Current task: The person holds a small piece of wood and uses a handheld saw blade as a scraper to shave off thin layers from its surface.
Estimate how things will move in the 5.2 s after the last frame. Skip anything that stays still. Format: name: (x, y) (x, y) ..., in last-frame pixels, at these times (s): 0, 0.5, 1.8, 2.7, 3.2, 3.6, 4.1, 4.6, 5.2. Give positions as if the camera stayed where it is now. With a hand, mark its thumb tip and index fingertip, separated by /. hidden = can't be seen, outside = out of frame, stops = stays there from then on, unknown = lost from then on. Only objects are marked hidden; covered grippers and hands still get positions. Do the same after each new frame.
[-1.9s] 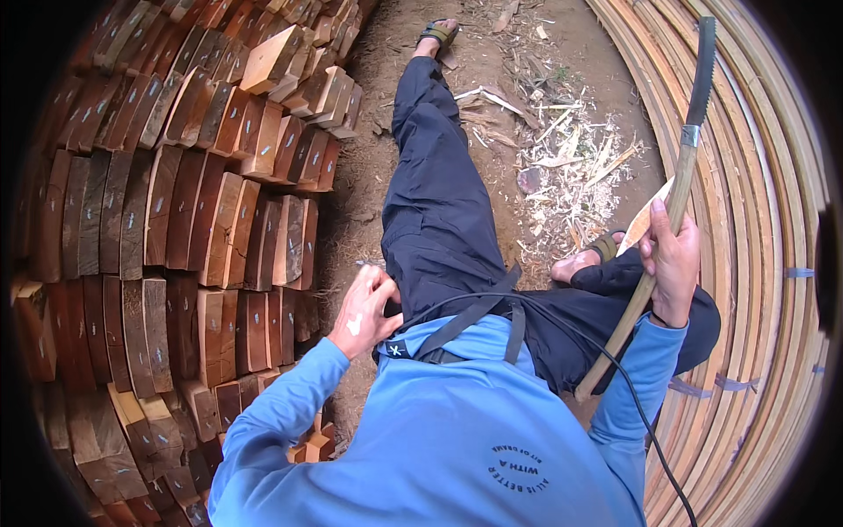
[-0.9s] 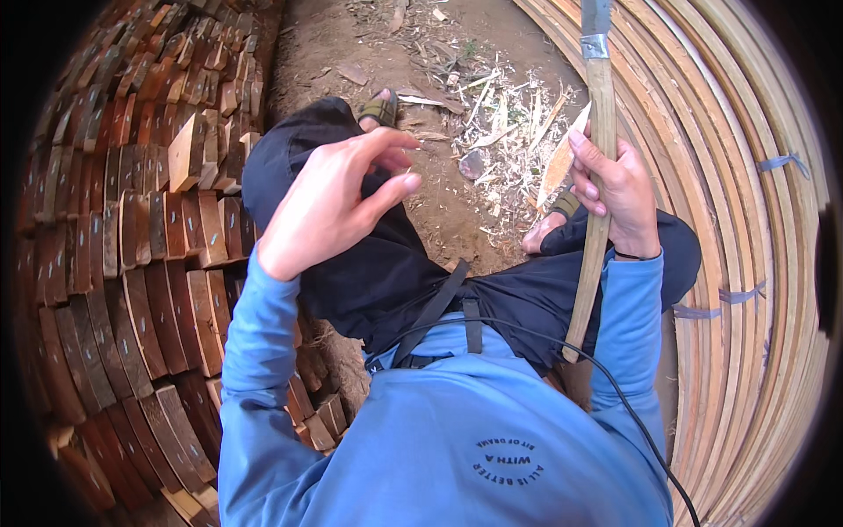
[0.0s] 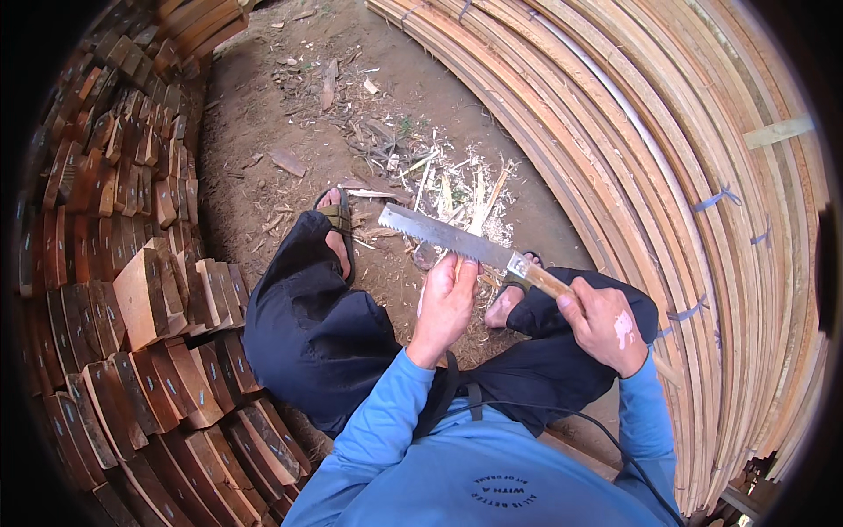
wooden-handled pull saw: (527, 269) (581, 211) (531, 270) (548, 251) (569, 210) (550, 219) (568, 213) (548, 211) (524, 230)
small pointed piece of wood: (454, 250) (531, 276) (476, 260) (481, 240) (487, 210) (501, 230) (519, 243) (490, 221) (464, 228)
left hand: (473, 257)/(475, 272) (521, 287)/(519, 310) (472, 246)/(475, 269) (481, 220)/(478, 249) (487, 225)/(489, 251) (488, 240)/(491, 269) (505, 255)/(502, 289) (480, 236)/(486, 266) (465, 234)/(471, 264)
right hand: (563, 296)/(583, 307) (601, 243)/(614, 268) (552, 305)/(561, 300) (569, 281)/(572, 290) (583, 250)/(584, 263) (568, 247)/(576, 267) (582, 243)/(589, 268) (573, 235)/(581, 262) (556, 249)/(567, 271)

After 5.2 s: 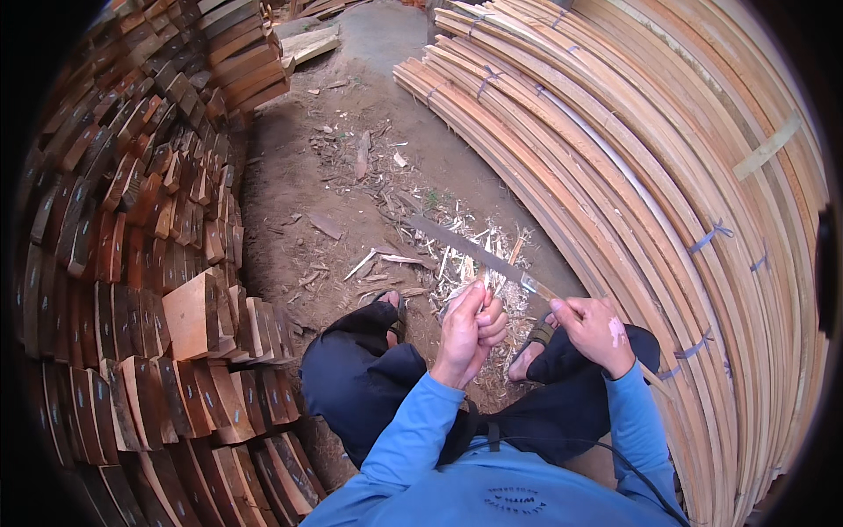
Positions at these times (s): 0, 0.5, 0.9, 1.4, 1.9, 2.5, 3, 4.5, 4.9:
wooden-handled pull saw: (533, 285) (544, 290) (551, 296) (568, 253) (551, 287) (552, 288) (550, 292) (544, 290) (560, 253)
small pointed piece of wood: (485, 282) (490, 283) (491, 282) (491, 275) (478, 288) (479, 285) (490, 280) (488, 274) (504, 272)
left hand: (485, 287)/(491, 310) (484, 284)/(490, 307) (481, 283)/(490, 308) (478, 283)/(481, 311) (476, 284)/(472, 314) (476, 286)/(470, 313) (478, 282)/(485, 312) (486, 285)/(498, 305) (498, 290)/(510, 308)
right hand: (560, 297)/(572, 317) (565, 304)/(579, 324) (568, 314)/(587, 333) (584, 274)/(598, 298) (573, 301)/(592, 318) (573, 307)/(592, 325) (569, 314)/(585, 325) (564, 308)/(582, 325) (577, 277)/(592, 299)

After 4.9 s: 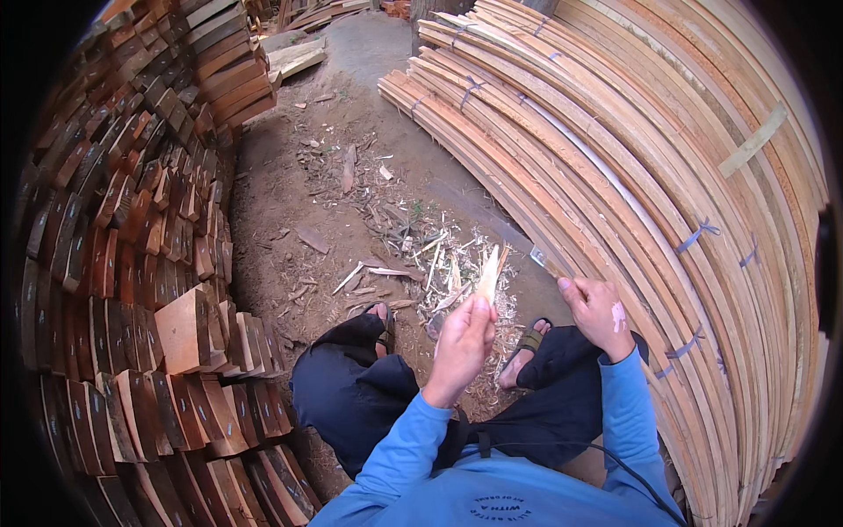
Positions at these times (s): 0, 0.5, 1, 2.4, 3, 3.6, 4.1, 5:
wooden-handled pull saw: (543, 261) (546, 259) (526, 304) (523, 304) (529, 291) (529, 237) (521, 263) (534, 243)
small pointed piece of wood: (486, 282) (516, 302) (471, 305) (462, 301) (463, 285) (494, 295) (466, 281) (499, 293)
left hand: (481, 300)/(493, 317) (504, 318)/(513, 336) (464, 294)/(470, 319) (454, 291)/(461, 317) (450, 291)/(466, 318) (486, 305)/(494, 335) (461, 292)/(475, 317) (491, 307)/(496, 330)
right hand: (560, 284)/(577, 304) (559, 285)/(575, 308) (545, 321)/(569, 333) (543, 319)/(565, 331) (548, 308)/(569, 321) (547, 257)/(567, 279) (538, 287)/(562, 305) (546, 272)/(568, 290)

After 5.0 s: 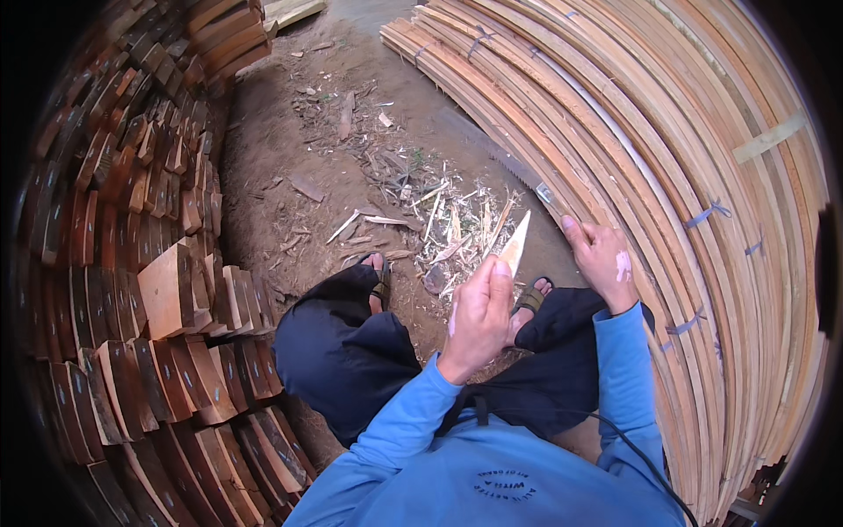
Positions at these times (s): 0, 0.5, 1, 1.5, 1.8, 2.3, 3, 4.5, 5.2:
wooden-handled pull saw: (549, 199) (532, 242) (555, 204) (522, 237) (541, 230) (515, 244) (531, 258) (555, 215) (582, 239)
small pointed piece of wood: (512, 249) (475, 242) (477, 232) (468, 236) (481, 240) (471, 242) (475, 242) (486, 239) (478, 238)
left hand: (503, 264)/(505, 289) (471, 249)/(482, 276) (475, 248)/(483, 276) (473, 249)/(475, 271) (477, 251)/(480, 269) (472, 248)/(473, 266) (473, 247)/(477, 270) (480, 249)/(488, 274) (471, 243)/(505, 259)
right hand: (561, 231)/(581, 253) (551, 264)/(573, 278) (570, 230)/(589, 257) (546, 258)/(565, 278) (559, 255)/(577, 279) (535, 267)/(558, 277) (551, 282)/(570, 299) (572, 239)/(582, 271) (595, 268)/(604, 289)

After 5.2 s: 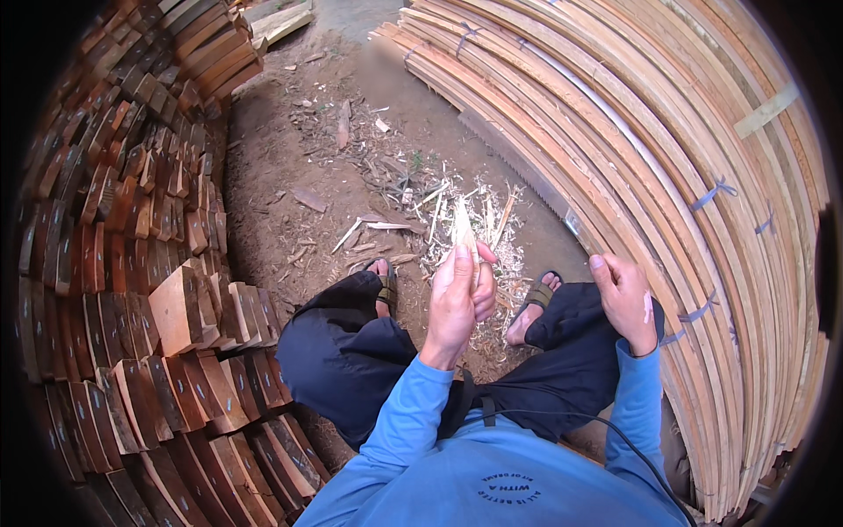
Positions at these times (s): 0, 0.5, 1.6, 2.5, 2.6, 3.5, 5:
wooden-handled pull saw: (577, 228) (541, 259) (550, 229) (539, 224) (538, 220) (519, 255) (536, 196)
small pointed piece of wood: (464, 237) (470, 245) (488, 240) (490, 244) (470, 241) (468, 246) (525, 272)
left hand: (456, 243)/(494, 256) (470, 249)/(482, 263) (481, 260)/(483, 267) (486, 263)/(481, 273) (476, 259)/(470, 266) (469, 255)/(466, 267) (522, 282)/(534, 296)
right hand: (591, 258)/(604, 279) (563, 286)/(586, 296) (567, 258)/(587, 278) (555, 245)/(572, 267) (557, 249)/(572, 273) (547, 274)/(568, 296) (551, 257)/(541, 250)

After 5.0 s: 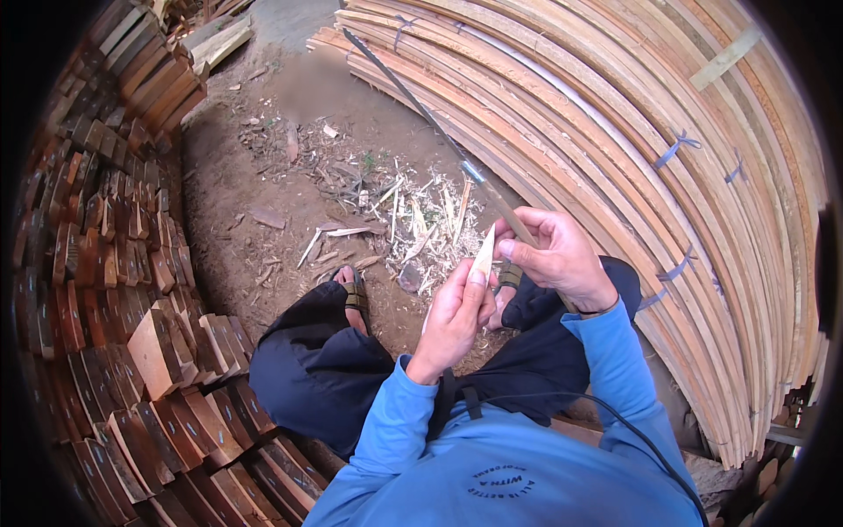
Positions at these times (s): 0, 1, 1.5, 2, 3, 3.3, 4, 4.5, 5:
wooden-handled pull saw: (481, 180) (560, 146) (562, 153) (560, 153) (458, 190) (467, 196) (499, 171) (507, 173) (479, 275)
small pointed piece of wood: (482, 260) (450, 238) (437, 235) (439, 234) (464, 255) (479, 278) (475, 263) (448, 243) (429, 240)
left hand: (480, 271)/(496, 282) (459, 266)/(473, 280) (447, 259)/(461, 274) (448, 261)/(460, 274) (482, 278)/(493, 281) (460, 270)/(456, 254) (470, 276)/(477, 279) (439, 262)/(453, 273) (421, 271)/(421, 281)
right hand: (505, 241)/(496, 235) (564, 183)/(557, 196) (566, 188)/(562, 200) (564, 190)/(560, 202) (472, 258)/(476, 246) (479, 267)/(486, 259) (505, 232)/(504, 237) (526, 213)/(524, 228) (511, 297)/(536, 302)

